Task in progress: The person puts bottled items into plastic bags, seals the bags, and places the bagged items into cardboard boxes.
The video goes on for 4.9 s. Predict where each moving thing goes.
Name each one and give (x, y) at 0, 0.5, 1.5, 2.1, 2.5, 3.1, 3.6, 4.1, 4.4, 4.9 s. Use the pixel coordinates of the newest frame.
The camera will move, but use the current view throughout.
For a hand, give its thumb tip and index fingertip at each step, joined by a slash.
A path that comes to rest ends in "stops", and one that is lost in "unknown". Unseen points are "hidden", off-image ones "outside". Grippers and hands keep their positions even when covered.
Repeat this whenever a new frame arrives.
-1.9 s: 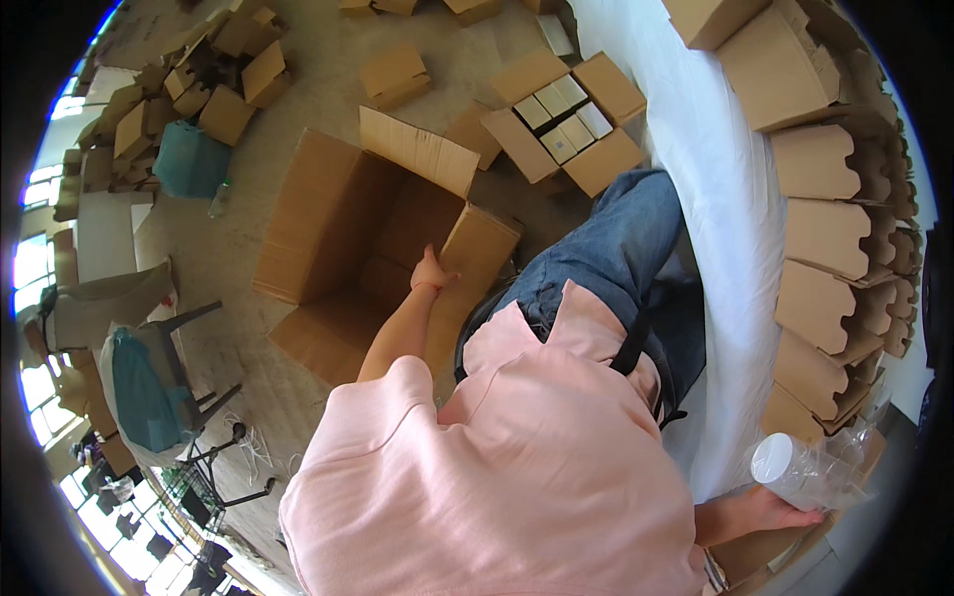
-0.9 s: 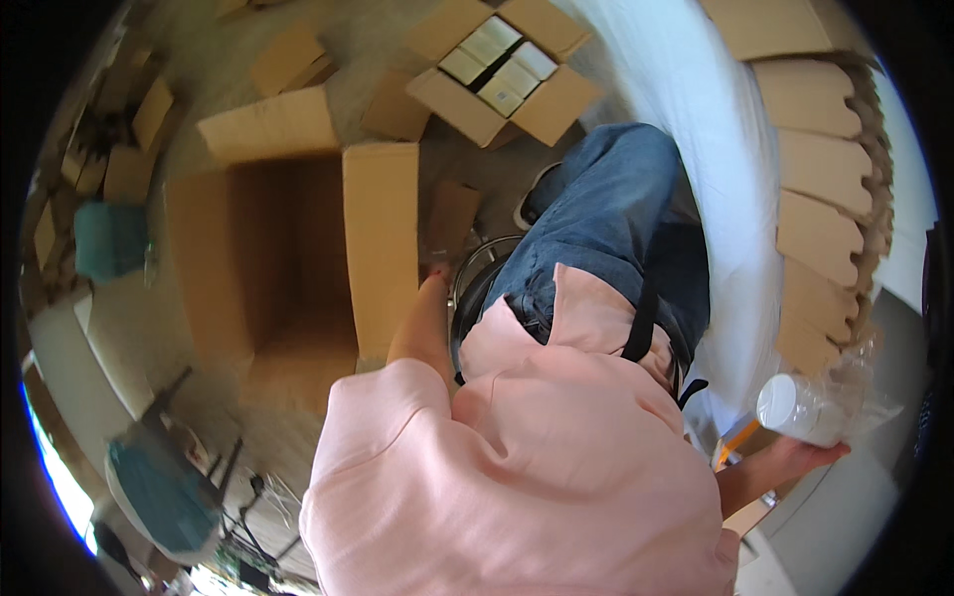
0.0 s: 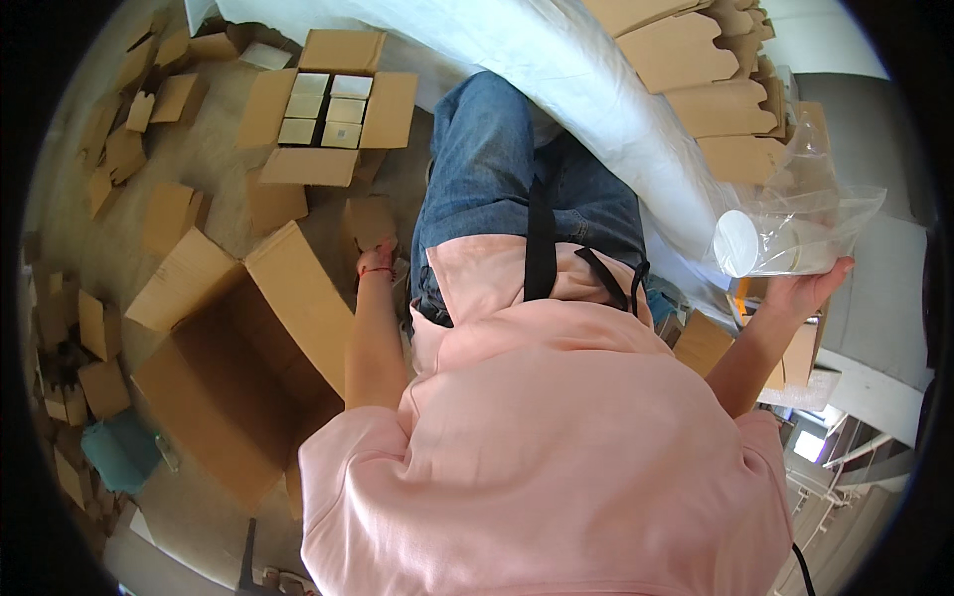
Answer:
white bottle in clear bag: (778, 241) (773, 244) (763, 350) (781, 346) (837, 277) (834, 91) (728, 18) (714, 21) (706, 23) (693, 26)
small open cardboard box: (368, 226) (342, 231) outside (824, 25) (827, 106) (727, 28) (715, 23) (743, 35) (724, 27) (705, 24)
left hand: (367, 241)/(372, 235) (327, 280)/(325, 269) unknown
right hand: (847, 263)/(830, 216) (822, 265)/(806, 230) (806, 402)/(799, 380) (808, 398)/(804, 378) (842, 340)/(836, 340) (842, 108)/(849, 113) (745, 39)/(742, 34) (702, 45)/(698, 43) (746, 45)/(754, 40) (744, 56)/(743, 47)

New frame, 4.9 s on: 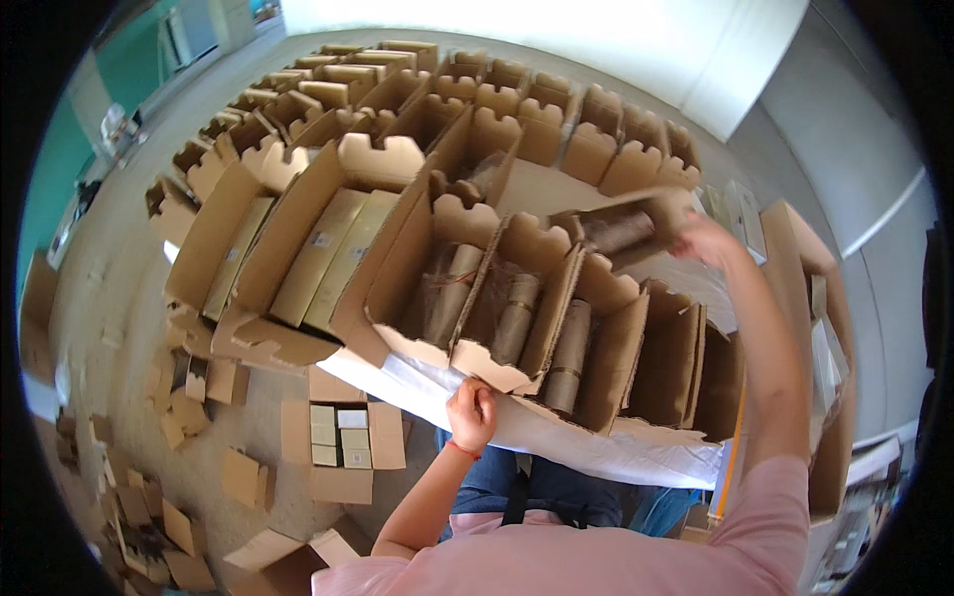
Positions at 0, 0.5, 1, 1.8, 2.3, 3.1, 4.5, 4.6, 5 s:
white bottle in clear bag: (619, 232) (543, 202) hidden hidden hidden hidden hidden hidden hidden
small open cardboard box: (626, 228) (540, 186) (571, 192) stops
small open cardboard box with bottle: (718, 380) (718, 380) (718, 380) (718, 380) (704, 378) (706, 320) (652, 208) stops
small open cardboard box with bottle: (663, 358) (663, 358) (663, 358) (663, 358) (654, 362) (657, 303) (599, 180) stops
small open cardboard box with bottle: (589, 343) (589, 343) (589, 343) (589, 343) (589, 343) (589, 343) (608, 358) (626, 357) (626, 368)
small open cardboard box with bottle: (517, 298) (517, 298) (517, 298) (517, 298) (517, 298) (517, 298) (553, 272) (580, 278) (575, 296)
pale product box with orange logo: hidden (750, 228) (750, 228) (750, 228) (750, 228) (750, 228) (750, 228) (750, 228) (744, 209)
left hand: (482, 389)/(484, 390) (474, 393)/(479, 393) (466, 387)/(468, 388) (694, 491)/(708, 471) (696, 428)/(701, 412) (697, 295)/(666, 292) (567, 327)/(533, 332) (588, 330)/(557, 337) (588, 344)/(561, 356)
right hand: (678, 234)/(677, 213) (546, 173)/(551, 186) (623, 207)/(625, 193) (639, 535)/(644, 524) (695, 557)/(706, 550) (690, 457)/(699, 446) (710, 355)/(730, 340) (718, 292)/(738, 278) (722, 229)/(746, 237)

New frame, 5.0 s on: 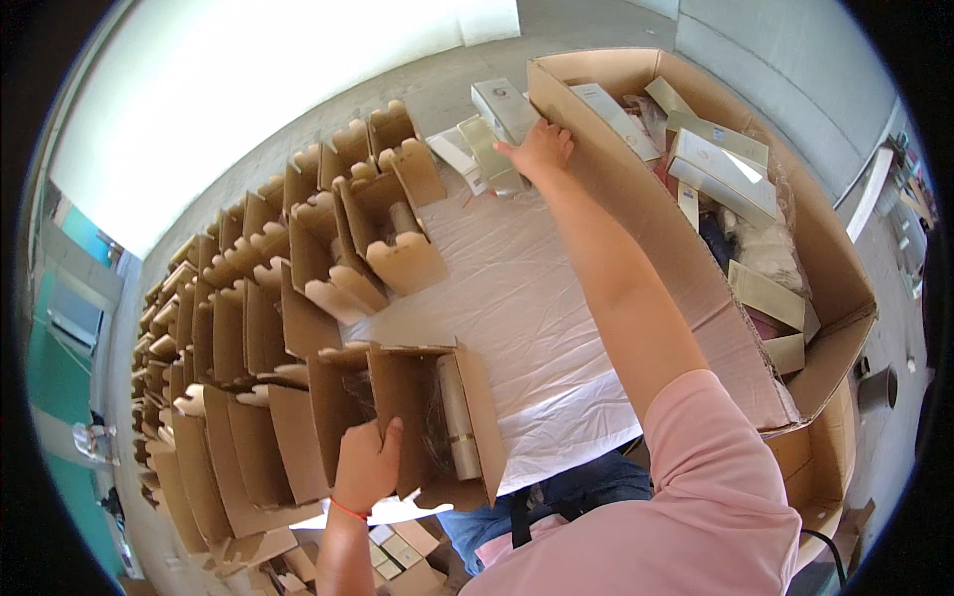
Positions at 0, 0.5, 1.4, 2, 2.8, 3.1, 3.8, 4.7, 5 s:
pale product box with orange logo: (507, 110) (646, 49) (775, 268) stops
gold product box: (487, 152) (487, 152) (659, 40) (754, 192) stops
slim white product box: (455, 158) (455, 158) (455, 158) (466, 164) (697, 128) stops
long gold product box: (537, 149) (537, 149) (537, 149) (537, 149) (526, 129) (513, 127) (738, 118) stops
stack of clear zip bags: hidden (500, 167) (500, 167) (500, 167) (500, 167) (500, 167) (506, 168) (496, 147) (605, 52)
right hand: (504, 149)/(539, 128) (622, 103)/(685, 68) (632, 84)/(672, 54) (467, 188)/(489, 180) (519, 159)/(552, 143) (525, 138)/(528, 147) (514, 204)/(535, 186) (499, 158)/(503, 150) (597, 52)/(606, 51)

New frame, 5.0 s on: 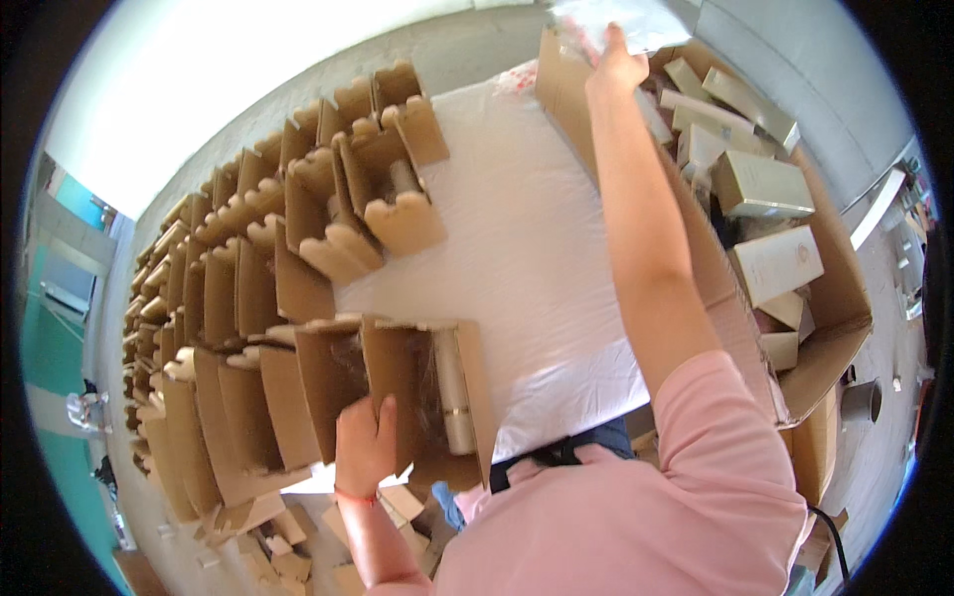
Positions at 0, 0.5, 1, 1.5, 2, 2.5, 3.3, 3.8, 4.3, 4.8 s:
small open cardboard box with bottle: (426, 402) (438, 402) (566, 172) (504, 112) (518, 112) (513, 97) stops
small open cardboard box with bottle: (331, 380) (334, 364) (478, 129) (446, 90) (470, 108) (456, 106) stops
stack of clear zip bags: (619, 25) (621, 67) stops
left hand: (390, 398)/(385, 417) (397, 396)/(389, 409) (547, 141)/(514, 164) (485, 93)/(475, 101) (543, 143)/(552, 96) (535, 121)/(547, 94) (525, 181)/(516, 172) (503, 164)/(495, 158) (500, 411)/(500, 401) (501, 401)/(506, 392)
right hand: (610, 24)/(620, 24) (575, 240)/(574, 224) (613, 290)/(620, 269) (599, 300)/(603, 284) (603, 298)/(602, 284) (606, 304)/(603, 290) (605, 305)/(604, 292) (598, 314)/(600, 299) (598, 299)/(602, 292) (730, 476)/(753, 465)

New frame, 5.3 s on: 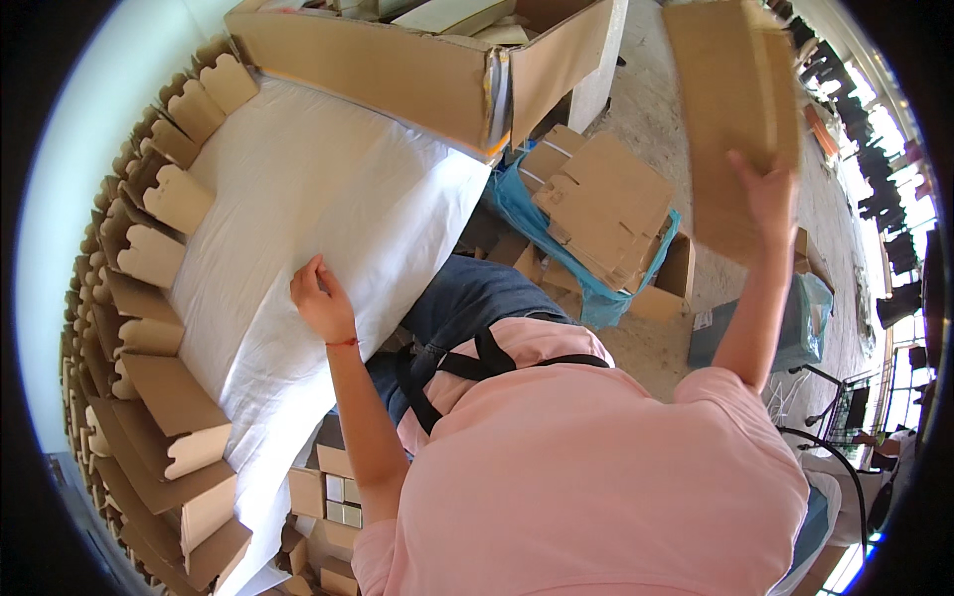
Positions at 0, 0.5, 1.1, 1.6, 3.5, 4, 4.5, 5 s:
pale product box with orange logo: (461, 13) (461, 13) (461, 13) (461, 13) outside (215, 297) (194, 329) (200, 331)
wide shallow cardboard carton: (730, 119) outside (242, 267) (258, 273) (269, 250) (262, 244) (273, 241) (273, 241)
left hand: (324, 268)/(323, 258) (286, 376)/(268, 356) (270, 523)/(224, 520) (244, 458)/(192, 444) (194, 354)/(159, 345) (194, 326)/(157, 340) (228, 345)/(177, 332) (225, 347)/(178, 335)

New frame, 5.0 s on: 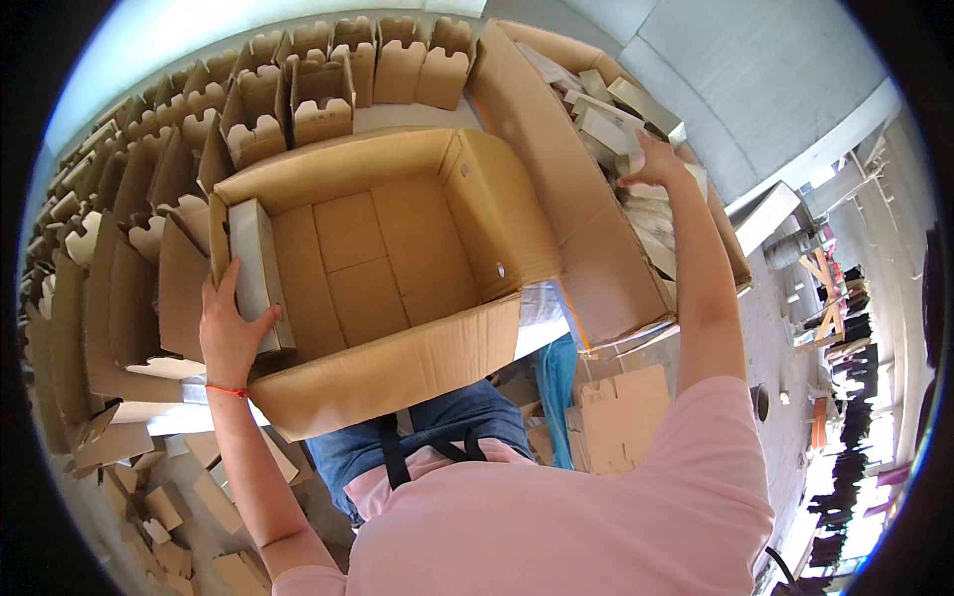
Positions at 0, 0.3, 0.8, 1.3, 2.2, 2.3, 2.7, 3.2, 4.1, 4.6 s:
gold product box: (611, 140) (662, 199) (643, 98) (323, 249) (292, 270) (292, 273) (299, 268) (643, 103) hidden hidden
long silver product box: hidden (627, 153) (627, 153) (627, 153) (627, 153) (627, 153) (627, 153) (627, 153) (614, 148) (571, 26)
left hand: (270, 311)/(236, 259) (268, 311)/(236, 261) (278, 305)/(240, 257) (286, 298)/(247, 252) (267, 299)/(237, 257) (269, 297)/(240, 254) (263, 296)/(234, 256) (259, 308)/(230, 266) (270, 295)/(240, 253) (274, 291)/(230, 251)
right hand: (622, 183)/(639, 128) (641, 169)/(666, 167) (655, 112)/(670, 96) (295, 234)/(341, 194) (280, 266)/(294, 199) (279, 265)/(299, 195) (277, 265)/(296, 203) (640, 96)/(639, 34) (622, 186)/(630, 144) (574, 50)/(588, 18)

